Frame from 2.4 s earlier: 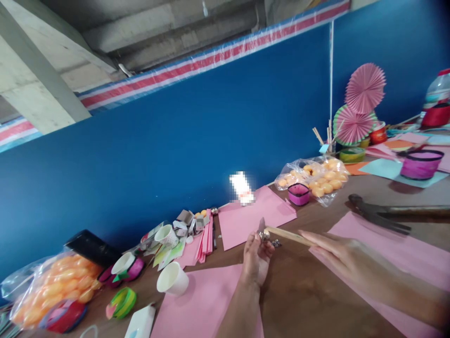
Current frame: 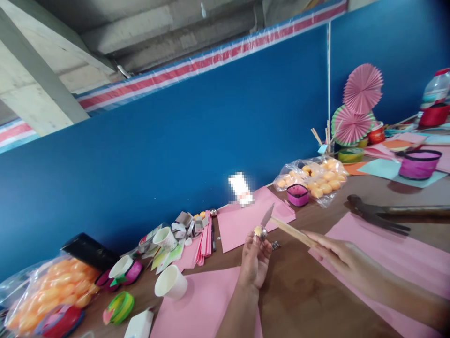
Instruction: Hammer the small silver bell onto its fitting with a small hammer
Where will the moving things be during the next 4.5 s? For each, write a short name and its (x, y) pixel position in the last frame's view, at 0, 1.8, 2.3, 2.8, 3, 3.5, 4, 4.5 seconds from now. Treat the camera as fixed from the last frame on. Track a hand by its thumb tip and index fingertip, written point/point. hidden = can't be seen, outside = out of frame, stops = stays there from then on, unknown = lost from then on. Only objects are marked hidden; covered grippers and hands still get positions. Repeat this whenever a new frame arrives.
small wooden-handled hammer: (304, 238) hidden (338, 226) stops
left hand: (258, 237)/(257, 231) (251, 234)/(254, 228) (250, 235)/(253, 228) (251, 235)/(254, 227) (255, 237)/(254, 226) (259, 237)/(256, 225) (269, 242)/(260, 228) (266, 239)/(260, 229)

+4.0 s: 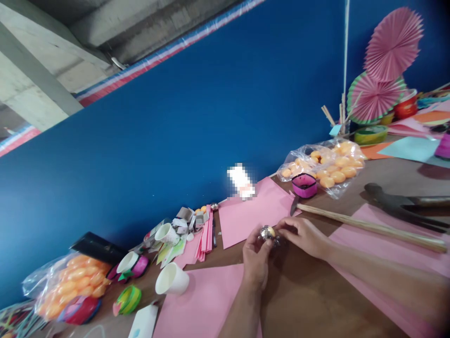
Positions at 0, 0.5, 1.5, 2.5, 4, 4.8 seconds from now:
right hand: (281, 229)/(277, 232) (280, 232)/(274, 232) (277, 232)/(277, 234) stops

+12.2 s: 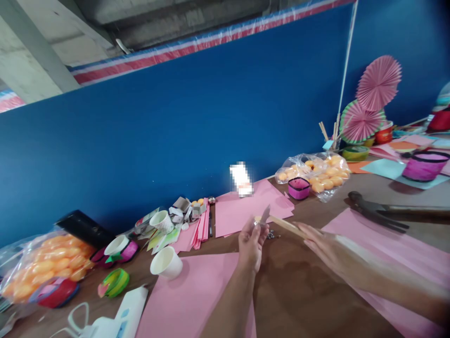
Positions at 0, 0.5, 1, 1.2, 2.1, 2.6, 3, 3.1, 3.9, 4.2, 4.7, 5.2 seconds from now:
small wooden-handled hammer: (300, 232) (299, 229) (299, 232) (302, 227) (307, 222) (303, 229) (301, 224) (299, 229) (299, 235) (299, 231) (303, 227) (302, 230)
right hand: (307, 240)/(295, 227) (302, 240)/(291, 228) (304, 236)/(293, 226) (304, 233)/(294, 224) (312, 226)/(301, 223) (311, 233)/(294, 218) (310, 234)/(293, 216) (309, 236)/(291, 218) (307, 242)/(292, 225) (307, 237)/(292, 223) (313, 235)/(299, 222) (310, 236)/(298, 221)

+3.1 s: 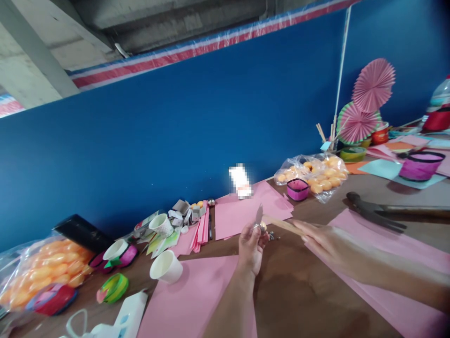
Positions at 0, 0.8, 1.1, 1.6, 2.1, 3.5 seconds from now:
left hand: (258, 228)/(255, 223) (255, 226)/(255, 226) (251, 225)/(255, 225) (256, 228)/(256, 220) (259, 229)/(255, 218) (267, 233)/(260, 219)

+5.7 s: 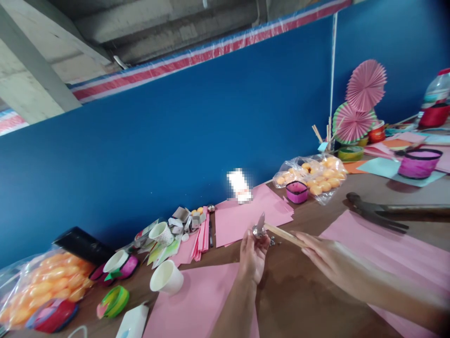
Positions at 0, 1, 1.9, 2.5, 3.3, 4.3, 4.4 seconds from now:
small wooden-handled hammer: (299, 242) (301, 233) (302, 233) (301, 235) (303, 238) stops

